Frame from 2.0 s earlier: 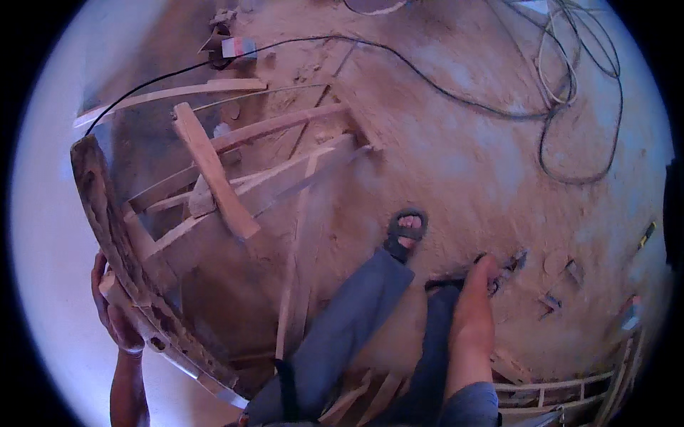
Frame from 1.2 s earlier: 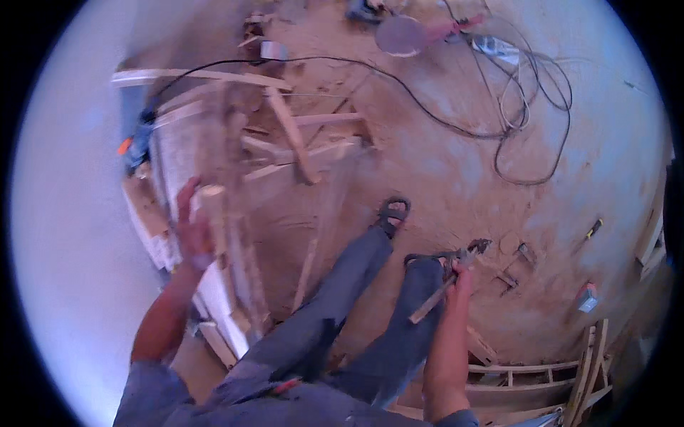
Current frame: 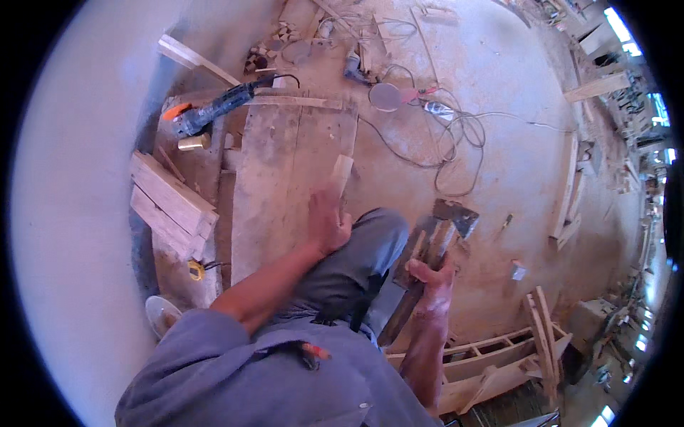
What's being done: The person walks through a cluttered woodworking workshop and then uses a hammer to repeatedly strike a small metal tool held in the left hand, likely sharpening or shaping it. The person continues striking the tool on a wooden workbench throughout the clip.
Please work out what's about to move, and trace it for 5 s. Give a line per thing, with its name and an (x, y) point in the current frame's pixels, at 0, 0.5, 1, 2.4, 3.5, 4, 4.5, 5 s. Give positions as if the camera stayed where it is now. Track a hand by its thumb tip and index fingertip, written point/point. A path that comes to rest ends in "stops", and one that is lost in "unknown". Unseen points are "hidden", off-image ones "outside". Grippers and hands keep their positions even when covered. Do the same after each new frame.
hatchet with wooden handle: (430, 267) (386, 269) (430, 227) (412, 142) (403, 131) (390, 136) (406, 160) (396, 131)
flat metal plane blade: (419, 248) (361, 255) (309, 138) (355, 145) (351, 148) (346, 149) (334, 139) (347, 145)
curved pale wooden piece with mortise: (332, 203) (324, 214) stops
left hand: (347, 219)/(343, 190) (360, 289)/(377, 278) (302, 107)/(318, 111) (377, 132)/(371, 141) (373, 136)/(366, 143) (367, 134)/(362, 141) (349, 122)/(346, 133) (371, 134)/(364, 138)
right hand: (415, 261)/(424, 238) (378, 261)/(383, 241) (417, 223)/(423, 214) (412, 158)/(411, 120) (409, 146)/(393, 112) (403, 154)/(386, 118) (411, 179)/(408, 140) (408, 145)/(391, 108)

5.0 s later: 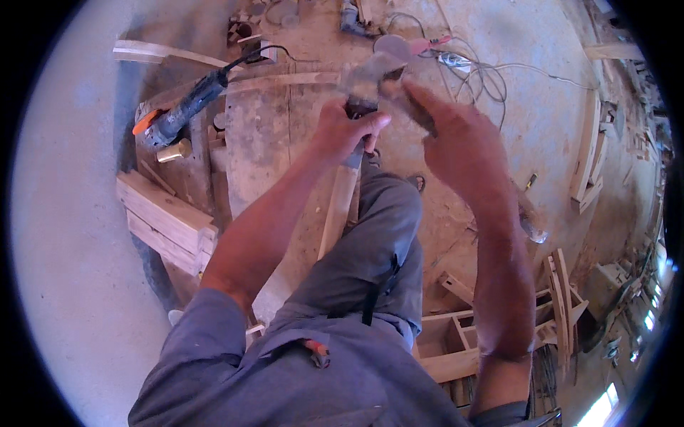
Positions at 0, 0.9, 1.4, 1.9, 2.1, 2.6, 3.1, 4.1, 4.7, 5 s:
hatchet with wooden handle: (423, 115) (415, 118) (428, 132) (450, 148) (454, 151) (470, 140) (438, 137) (439, 139) (452, 145) (449, 124)
flat metal plane blade: (357, 132) (352, 135) (338, 140) (375, 133) (389, 140) (390, 135) (378, 139) (377, 146) (364, 130) (363, 129)
left hand: (388, 115)/(379, 121) (380, 113)/(372, 120) (350, 125)/(353, 128) (402, 122)/(400, 129) (410, 135)/(404, 144) (413, 133)/(403, 143) (407, 127)/(400, 136) (404, 144)/(392, 151) (396, 120)/(381, 133) (394, 122)/(384, 129)
right hand: (440, 136)/(414, 83) (429, 121)/(399, 81) (433, 149)/(419, 102) (444, 169)/(450, 123) (455, 170)/(461, 118) (465, 159)/(472, 110) (449, 153)/(437, 105) (451, 159)/(437, 108) (452, 169)/(453, 117) (450, 144)/(441, 98)

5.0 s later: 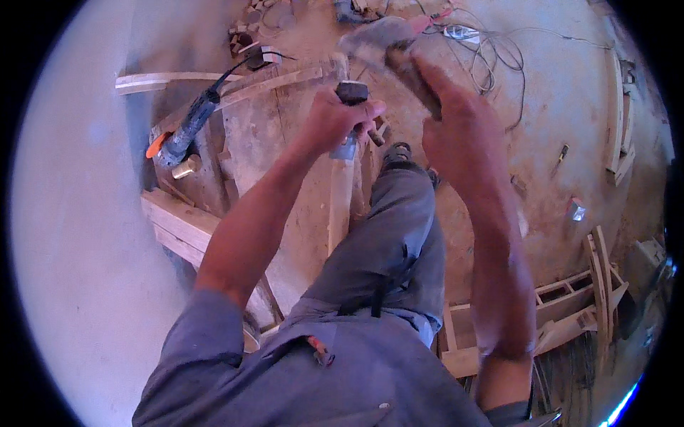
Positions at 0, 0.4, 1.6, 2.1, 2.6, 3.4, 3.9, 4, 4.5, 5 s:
hatchet with wooden handle: (427, 98) (408, 116) (448, 168) (469, 178) (422, 177) (467, 162) (475, 178) (471, 188) (475, 185) (467, 161)
flat metal plane blade: (347, 121) (346, 130) (323, 205) (337, 215) (322, 211) (310, 212) (308, 213) (309, 214) (323, 211) (315, 125)
curved pale wooden piece with mortise: (339, 211) (339, 211) (334, 218) (350, 240) (337, 246) (330, 218) (330, 207) (331, 206) (337, 208) (330, 210)
left hand: (378, 107)/(369, 117) (378, 108)/(369, 115) (350, 214)/(322, 201) (360, 225)/(337, 208) (337, 223)/(324, 206) (330, 214)/(321, 207) (331, 214)/(323, 203) (331, 213)/(324, 204) (338, 215)/(333, 201) (321, 89)/(336, 98)
right hand: (434, 121)/(413, 71) (435, 132)/(401, 82) (437, 184)/(436, 147) (464, 196)/(459, 162) (413, 189)/(411, 157) (450, 165)/(448, 137) (459, 177)/(466, 147) (453, 188)/(461, 161) (453, 187)/(464, 155) (445, 164)/(453, 134)

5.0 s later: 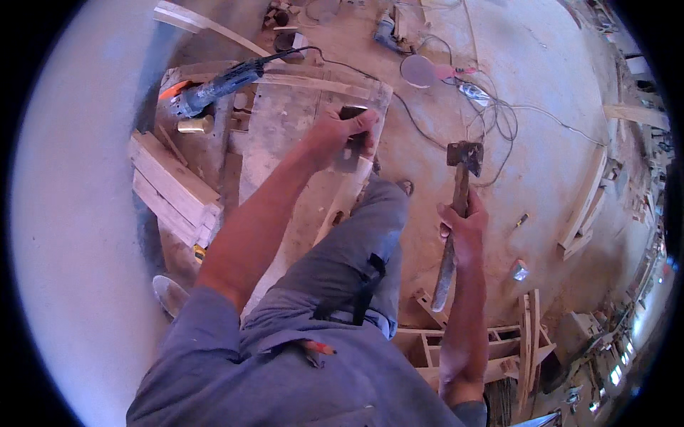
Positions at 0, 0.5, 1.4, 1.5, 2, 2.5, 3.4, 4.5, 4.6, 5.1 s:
hatchet with wooden handle: (457, 209) (461, 184) (461, 110) (424, 138) (429, 139) (452, 114) (422, 152) (452, 161) (460, 147) (433, 161)
flat metal plane blade: (351, 139) (373, 141) (375, 136) (373, 141) (374, 145) (373, 142) (363, 151) (382, 147) (383, 146) (379, 153)
left hand: (371, 112)/(375, 123) (406, 131)/(391, 141) (405, 126)/(394, 133) (407, 131)/(397, 136) (403, 135)/(394, 140) (400, 131)/(393, 138) (383, 158)/(373, 162) (406, 147)/(398, 152) (410, 143)/(401, 149) (408, 143)/(397, 153)
right hand: (442, 207)/(453, 185) (452, 197)/(472, 156) (453, 141)/(444, 89) (448, 151)/(430, 101) (442, 153)/(425, 107) (453, 132)/(451, 86) (433, 169)/(415, 122) (455, 182)/(453, 128) (457, 170)/(464, 121) (443, 180)/(429, 130)

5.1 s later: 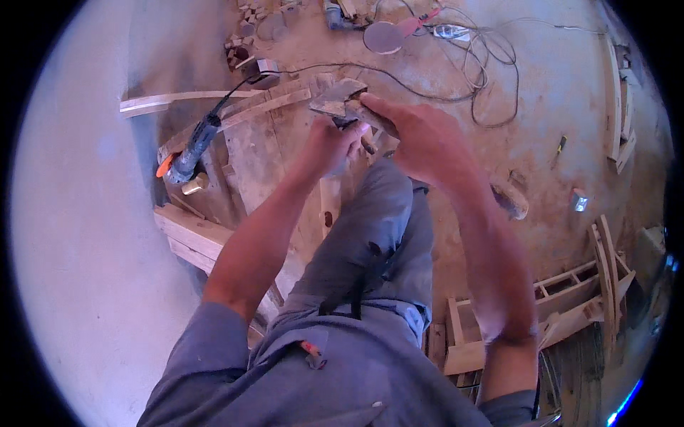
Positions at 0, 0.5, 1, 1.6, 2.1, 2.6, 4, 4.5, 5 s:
hatchet with wooden handle: (389, 128) (392, 124) (391, 115) (405, 157) (414, 161) (353, 122) (363, 126) (402, 126) (372, 91)
flat metal plane blade: (341, 143) (341, 141) (339, 138) (297, 163) (310, 137) (319, 140) (293, 166) (321, 134) (327, 131)
left hand: (367, 119)/(360, 134) (367, 121)/(360, 137) (363, 121)/(361, 128) (308, 154)/(312, 169) (323, 113)/(324, 124) (343, 125)/(336, 131) (316, 167)/(308, 165) (345, 122)/(337, 130) (351, 121)/(346, 123)
right hand: (410, 142)/(370, 97) (414, 141)/(378, 96) (405, 126)/(381, 85) (414, 173)/(399, 126) (420, 182)/(407, 122) (389, 125)/(340, 84) (387, 143)/(345, 97) (414, 150)/(389, 93) (391, 114)/(346, 67)

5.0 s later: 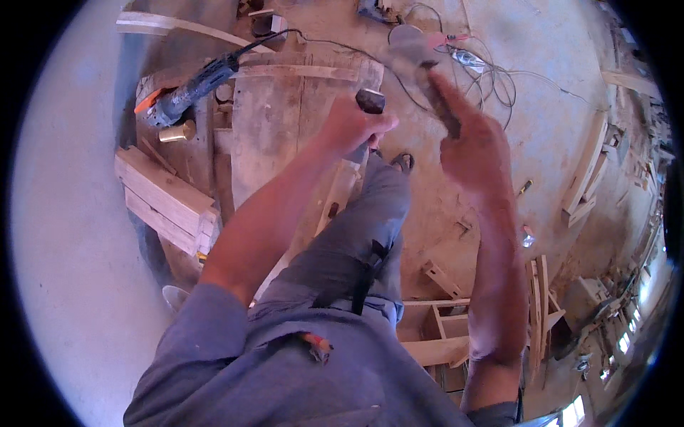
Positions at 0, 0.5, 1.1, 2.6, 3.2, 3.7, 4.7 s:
hatchet with wooden handle: (446, 115) (415, 136) (427, 122) (396, 116) (403, 122) (394, 128) (428, 239)
flat metal plane blade: (363, 124) (365, 139) (361, 125) (349, 129) (353, 130) (338, 132) (333, 153)
left hand: (393, 125)/(385, 124) (395, 133)/(391, 119) (387, 133)/(376, 135) (373, 123)/(362, 126) (373, 127)/(366, 123) (357, 129)/(349, 128) (345, 157)/(349, 150)
right hand: (452, 142)/(431, 81) (446, 158)/(406, 108) (450, 151)/(419, 93) (429, 128)/(383, 79) (425, 139)/(382, 93) (410, 147)/(374, 94) (418, 261)/(433, 220)

